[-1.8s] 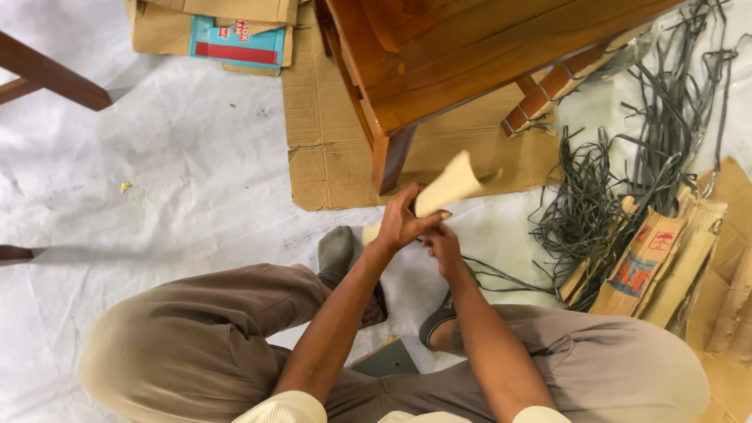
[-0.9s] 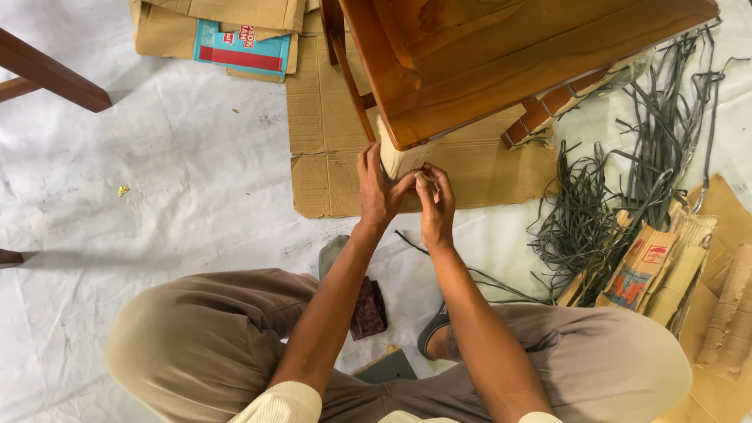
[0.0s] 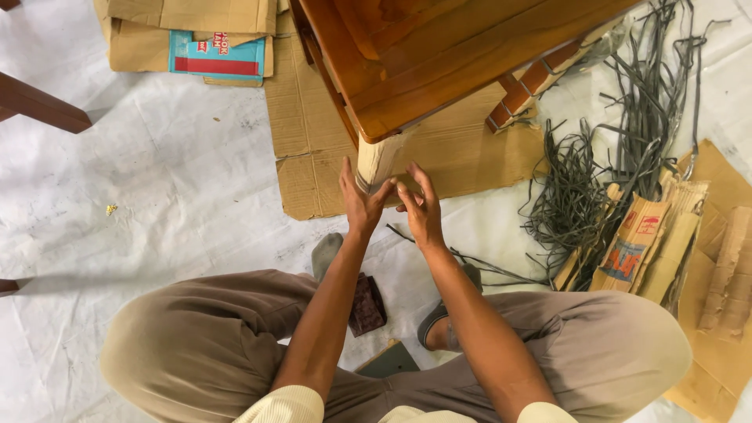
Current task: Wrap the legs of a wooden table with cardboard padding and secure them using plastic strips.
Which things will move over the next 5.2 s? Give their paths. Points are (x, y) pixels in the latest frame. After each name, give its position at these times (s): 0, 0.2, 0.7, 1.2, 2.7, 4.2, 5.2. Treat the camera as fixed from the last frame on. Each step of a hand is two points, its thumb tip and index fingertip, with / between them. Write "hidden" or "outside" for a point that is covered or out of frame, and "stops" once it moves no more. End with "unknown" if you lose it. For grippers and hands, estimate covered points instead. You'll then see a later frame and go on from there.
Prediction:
folded cardboard padding: (377, 161) (374, 169) (370, 163) (370, 163) (370, 163) (376, 119) (380, 133)
dark plastic strip: hidden hidden hidden hidden (431, 209) (442, 146) (426, 155)
left hand: (393, 182)/(346, 158) (387, 193)/(347, 179) (429, 242)/(422, 235) (443, 266)/(439, 237) (413, 197)/(413, 206) (395, 125)/(353, 66) (400, 143)/(365, 70)
right hand: (403, 185)/(413, 163) (405, 190)/(413, 170) (461, 214)/(465, 207) (553, 221)/(557, 218) (452, 215)/(450, 220) (404, 98)/(402, 104) (407, 118)/(404, 112)

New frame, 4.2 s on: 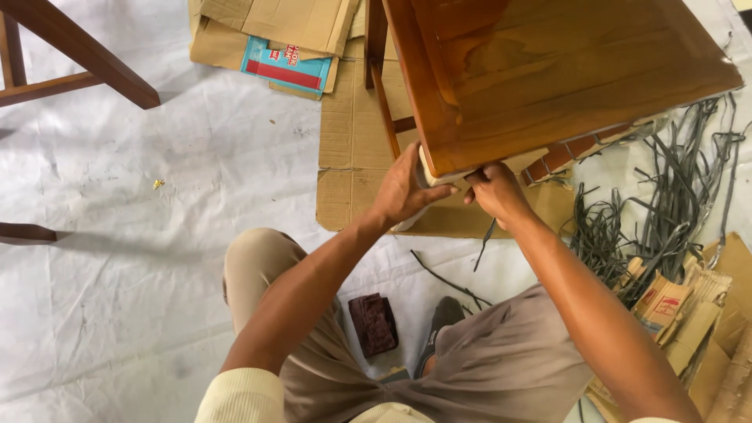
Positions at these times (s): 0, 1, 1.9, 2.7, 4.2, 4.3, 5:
folded cardboard padding: (430, 176) (430, 186) (421, 189) (418, 190) (406, 202) stops
dark plastic strip: (488, 217) (469, 220) (448, 192) (434, 204) (411, 211) stops
left hand: (455, 192)/(430, 133) (453, 207)/(436, 137) (442, 195)/(412, 148) (441, 194)/(404, 158) (400, 202)/(401, 206) (404, 205)/(403, 211) (413, 224)/(406, 228)
right hand: (464, 168)/(459, 171) (459, 183)/(457, 177) (460, 195)/(453, 193) (434, 209)/(434, 208) (423, 209)/(422, 215) stops

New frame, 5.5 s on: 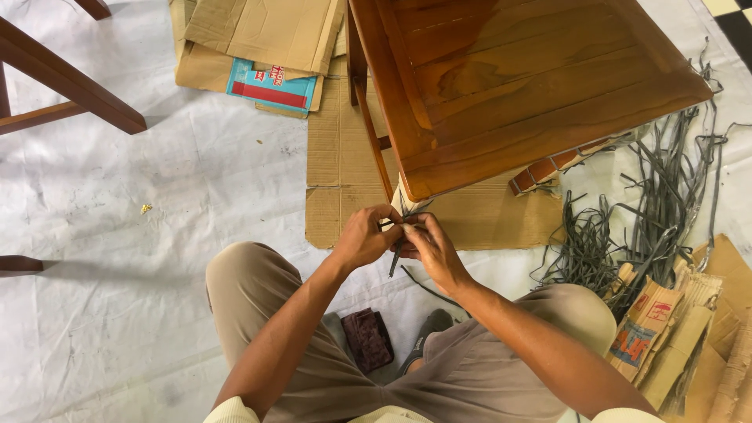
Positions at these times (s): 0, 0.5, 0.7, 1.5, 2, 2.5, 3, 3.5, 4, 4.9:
left hand: (401, 228)/(398, 227) (403, 227)/(398, 229) (403, 222)/(399, 226) (398, 233)/(392, 236) (400, 217)/(401, 225) (399, 217)/(401, 222) (400, 221)/(402, 221) (401, 236)/(392, 235) (393, 212)/(385, 214) (397, 231)/(399, 227)
right hand: (410, 227)/(404, 224) (413, 231)/(405, 226) (408, 236)/(403, 225) (414, 242)/(405, 222) (408, 234)/(410, 228) (410, 231)/(414, 226) (413, 229)/(413, 221) (414, 234)/(413, 225) (429, 224)/(431, 218) (419, 233)/(413, 224)

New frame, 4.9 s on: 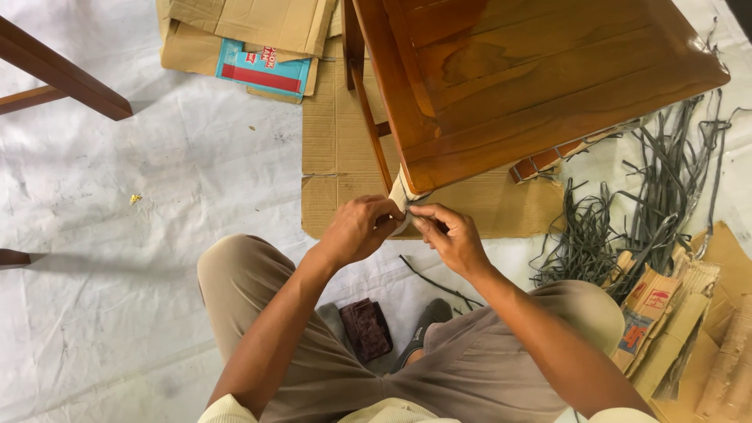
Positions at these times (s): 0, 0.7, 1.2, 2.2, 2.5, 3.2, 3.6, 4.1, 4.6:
left hand: (395, 221)/(397, 217) (403, 201)/(399, 205) (405, 204)/(403, 212) (403, 203)/(405, 210) (401, 211)/(397, 211) (397, 204)/(393, 207) (397, 189)/(394, 194) (400, 183)/(393, 190) (402, 183)/(392, 189)
right hand: (417, 223)/(411, 214) (412, 219)/(411, 210) (408, 223)/(411, 217) (415, 216)/(415, 208) (411, 222)/(408, 212) (415, 218)/(416, 214) (423, 218)/(426, 215) (419, 227)/(428, 228) (416, 234)/(424, 233)

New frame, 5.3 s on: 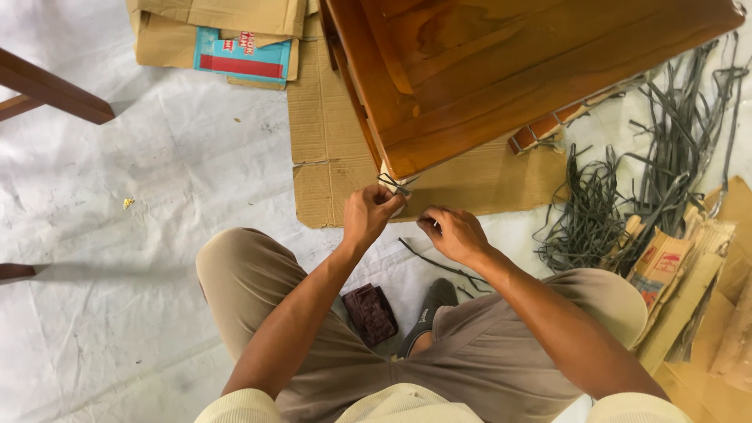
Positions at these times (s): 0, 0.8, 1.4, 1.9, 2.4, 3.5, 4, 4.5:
dark plastic strip: hidden hidden (542, 229) (468, 228) (446, 222) (421, 176) (443, 218) (407, 198)
left hand: (405, 197)/(391, 205) (453, 262)/(446, 248) (448, 257)/(443, 241) (452, 235)/(458, 216) (436, 218)/(438, 213) (373, 165)/(386, 131) (372, 172)/(370, 172) (389, 199)/(390, 204)
right hand: (420, 222)/(424, 220) (493, 242)/(503, 236) (522, 255)/(532, 243) (480, 224)/(467, 224) (454, 217)/(446, 214) (417, 150)/(420, 144) (433, 160)/(438, 168) (429, 205)/(425, 209)

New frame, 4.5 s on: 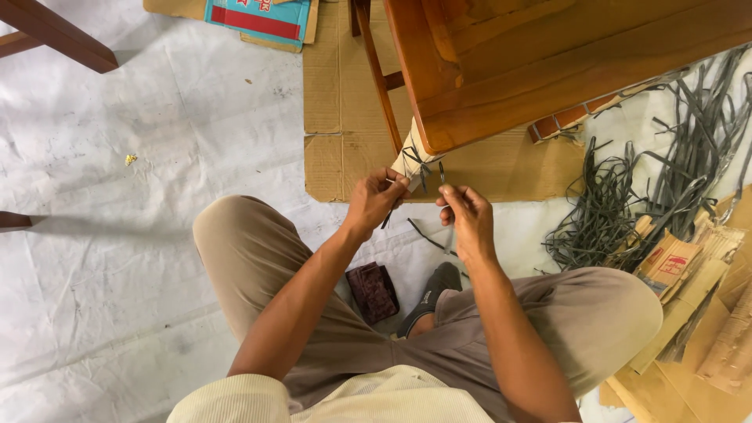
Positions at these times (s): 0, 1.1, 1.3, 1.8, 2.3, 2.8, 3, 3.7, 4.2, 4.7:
dark plastic strip: (423, 180) (413, 205) (413, 206) (405, 206) (408, 196) (411, 185) (412, 187) (407, 195) (409, 182) (413, 181)
left hand: (405, 180)/(405, 184) (412, 198)/(411, 203) (410, 199)/(410, 203) (403, 212)/(403, 202) (401, 199)/(400, 205) (402, 183)/(407, 189) (402, 187)/(406, 191) (396, 199)/(393, 196) (389, 179)/(382, 181) (393, 167)/(385, 170)
right hand: (446, 187)/(440, 192) (419, 211)/(425, 201) (416, 211)/(420, 205) (417, 204)/(415, 194) (414, 202)/(414, 193) (417, 197)/(421, 190) (417, 197)/(420, 191) (415, 203)/(419, 194) (434, 193)/(437, 189) (431, 201)/(426, 190)

